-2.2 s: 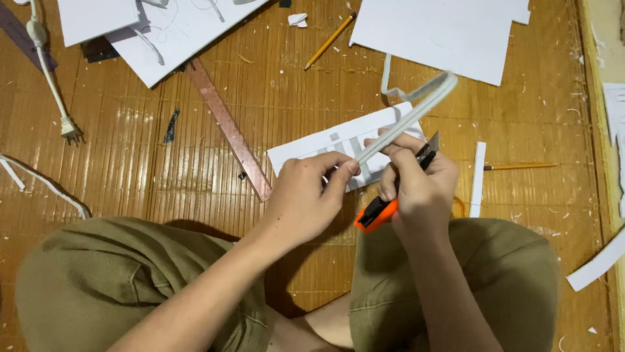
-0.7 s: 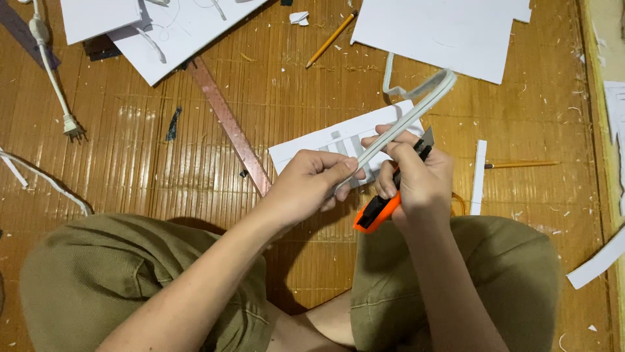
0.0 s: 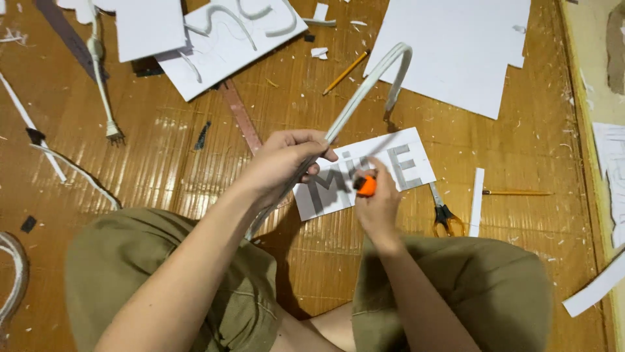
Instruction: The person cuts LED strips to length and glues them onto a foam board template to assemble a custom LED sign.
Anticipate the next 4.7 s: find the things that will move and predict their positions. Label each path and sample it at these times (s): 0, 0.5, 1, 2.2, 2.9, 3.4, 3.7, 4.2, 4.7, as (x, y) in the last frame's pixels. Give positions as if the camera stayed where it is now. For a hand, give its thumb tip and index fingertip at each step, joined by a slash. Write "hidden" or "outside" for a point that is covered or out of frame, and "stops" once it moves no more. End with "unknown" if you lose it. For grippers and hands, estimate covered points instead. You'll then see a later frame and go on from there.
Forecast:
white LED strip: (325, 143) (334, 150) (332, 150) (323, 145) (391, 193) (373, 193) (362, 200) (353, 203) (348, 204)
orange utility knife: (365, 184) (385, 175) (366, 180) (424, 171) (432, 191) (402, 199) (384, 207) (378, 205) (370, 203)
left hand: (322, 146)/(331, 144) (333, 146)/(334, 162) (324, 150)/(319, 170) (316, 147)/(316, 169) (357, 189)/(356, 177) (366, 196)/(373, 188) (355, 202)/(355, 190) (342, 203)/(348, 195) (336, 199)/(331, 201)
right hand: (363, 181)/(365, 160) (369, 180)/(382, 156) (359, 183)/(372, 156) (390, 169)/(407, 158) (404, 186)/(413, 177) (375, 203)/(380, 193) (370, 213)/(375, 194) (363, 206)/(364, 202) (356, 206)/(357, 203)

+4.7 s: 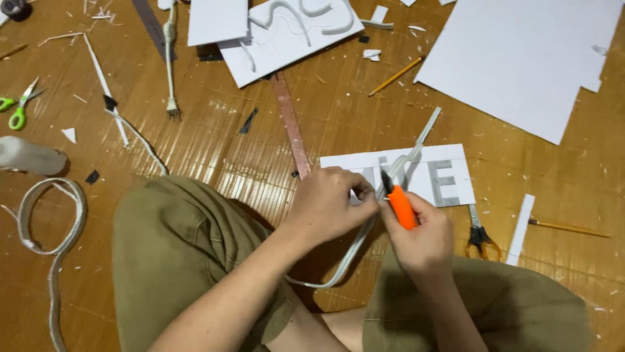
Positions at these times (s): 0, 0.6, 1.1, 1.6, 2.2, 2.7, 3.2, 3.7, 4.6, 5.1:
white LED strip: (377, 203) (387, 204) (388, 202) (391, 183) (393, 179) (397, 173) (392, 178) (385, 176) (378, 167) (376, 164)
orange utility knife: (400, 206) (437, 203) (431, 207) (428, 195) (431, 194) (437, 195) (430, 195) (451, 190) (422, 203) (529, 196)
left hand: (366, 195)/(361, 197) (379, 176)/(378, 178) (393, 198)/(395, 196) (391, 181)/(397, 205) (392, 177)/(394, 202) (394, 170)/(393, 200) (392, 169)/(391, 196) (385, 167)/(374, 191) (378, 153)/(362, 178) (374, 154)/(355, 177)
right hand: (385, 207)/(386, 205) (410, 192)/(419, 188) (407, 189)/(422, 190) (404, 181)/(424, 185) (404, 179)/(428, 188) (410, 178)/(431, 186) (401, 172)/(424, 179) (450, 163)/(433, 166) (405, 194)/(431, 179) (516, 164)/(518, 167)

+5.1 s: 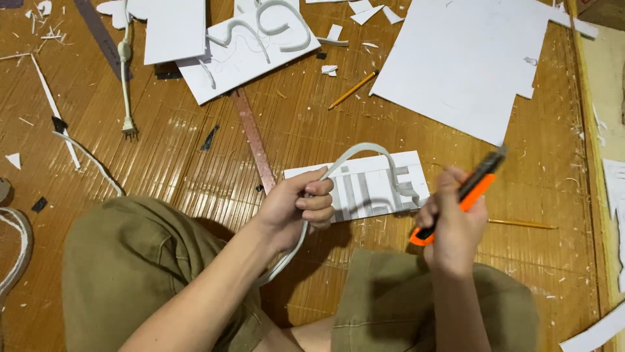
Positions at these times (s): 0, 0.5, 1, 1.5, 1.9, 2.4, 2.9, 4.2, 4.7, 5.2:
white LED strip: (324, 176) (342, 183) (340, 199) (321, 217) (323, 217) (321, 216) (326, 212) (320, 205) stops
orange utility knife: (459, 198) (435, 192) (404, 196) (373, 200) (385, 202) (464, 185) (417, 198) (392, 207) (393, 196) (436, 184)
left hand: (322, 167)/(305, 189) (338, 173)/(347, 208) (344, 196)/(352, 196) (325, 181)/(340, 175) (328, 187)/(341, 177) (324, 186)/(336, 172) (338, 195)/(342, 171) (335, 186)/(335, 163) (324, 176)/(329, 160) (321, 175)/(327, 162)
right hand: (445, 170)/(449, 173) (427, 184)/(434, 169) (380, 191)/(395, 176) (359, 204)/(379, 187) (368, 202)/(386, 181) (451, 176)/(476, 170) (398, 196)/(419, 181) (368, 203)/(389, 186) (378, 190)/(400, 181) (419, 177)/(442, 172)

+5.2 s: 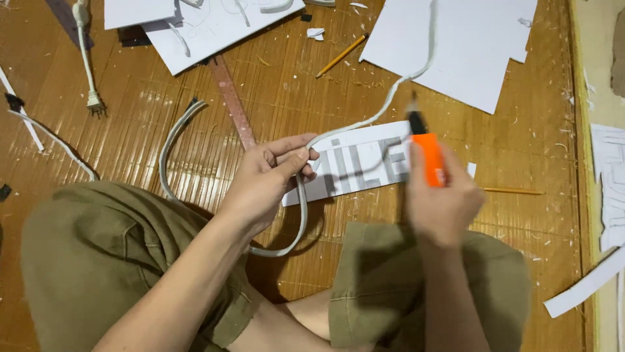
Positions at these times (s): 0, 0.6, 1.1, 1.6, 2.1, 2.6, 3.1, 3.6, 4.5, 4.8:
white LED strip: (301, 186) (302, 186) (300, 197) (304, 199) (296, 199) (294, 195) (302, 191) (333, 185) (312, 183) (312, 182)
orange utility knife: (428, 156) (370, 173) (389, 170) (379, 178) (445, 157) (408, 177) (423, 172) (397, 168) (358, 190) (358, 193)
left hand: (304, 150)/(311, 135) (309, 154)/(316, 145) (312, 160)/(318, 148) (314, 165)/(323, 154) (307, 166)/(316, 153) (305, 162)/(315, 151) (316, 170)/(325, 154) (336, 184)/(346, 177) (327, 165)/(329, 162) (326, 164)/(331, 161)
right hand: (410, 149)/(435, 143) (352, 172)/(377, 155) (369, 168)/(399, 153) (362, 175)/(389, 157) (431, 148)/(451, 149) (395, 171)/(425, 162) (417, 155)/(402, 156) (372, 165)/(371, 168) (345, 190)/(335, 165) (342, 193)/(336, 160)

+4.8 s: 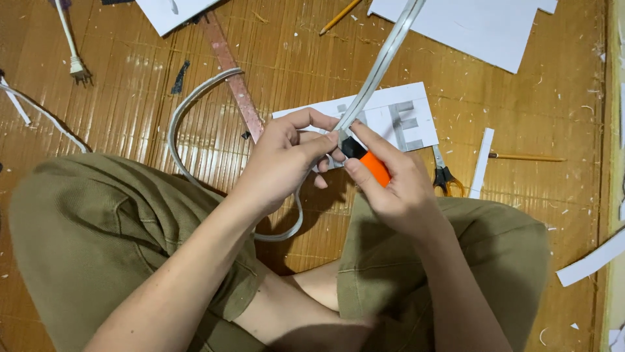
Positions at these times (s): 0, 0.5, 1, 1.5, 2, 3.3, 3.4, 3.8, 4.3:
white LED strip: (320, 153) (317, 159) (320, 158) (308, 162) (314, 144) stops
orange utility knife: (371, 166) (371, 168) (373, 171) (474, 137) (370, 169) stops
left hand: (336, 133)/(341, 130) (336, 135)/(341, 127) (339, 134)/(345, 129) (327, 146)/(340, 140) (330, 130)/(332, 125) (325, 139)/(334, 137) (328, 138)/(336, 136) (325, 137)/(332, 132) (321, 137)/(331, 134)
right hand: (352, 166)/(347, 129) (354, 160)/(351, 129) (355, 157)/(356, 130) (457, 114)/(469, 92) (348, 168)/(359, 114) (355, 164)/(357, 107) (352, 165)/(358, 106) (353, 159)/(349, 113) (350, 162)/(351, 111)

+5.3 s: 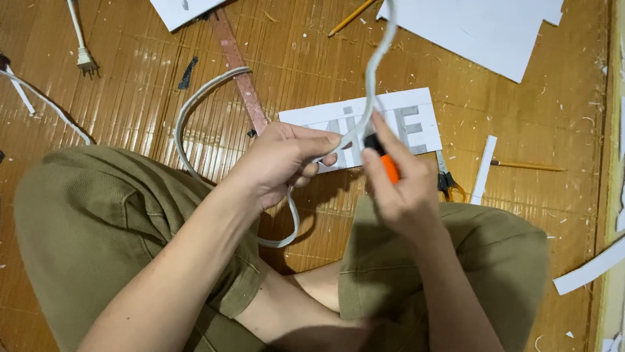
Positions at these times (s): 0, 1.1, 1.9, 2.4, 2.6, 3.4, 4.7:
white LED strip: (322, 154) (331, 159) (332, 164) (334, 161) (336, 164) (335, 161) (327, 155)
orange utility knife: (386, 164) (379, 171) (384, 174) (384, 177) (387, 177) (386, 211) (377, 173)
left hand: (333, 142)/(340, 140) (335, 153)/(345, 150) (337, 158)/(349, 159) (343, 151)/(350, 153) (347, 150)/(356, 150) (339, 154)/(350, 150) (334, 146)/(348, 138)
right hand: (364, 151)/(371, 120) (352, 161)/(361, 122) (353, 169)/(358, 145) (356, 174)/(356, 143) (358, 171)/(350, 149) (374, 161)/(342, 139) (354, 164)/(365, 127)

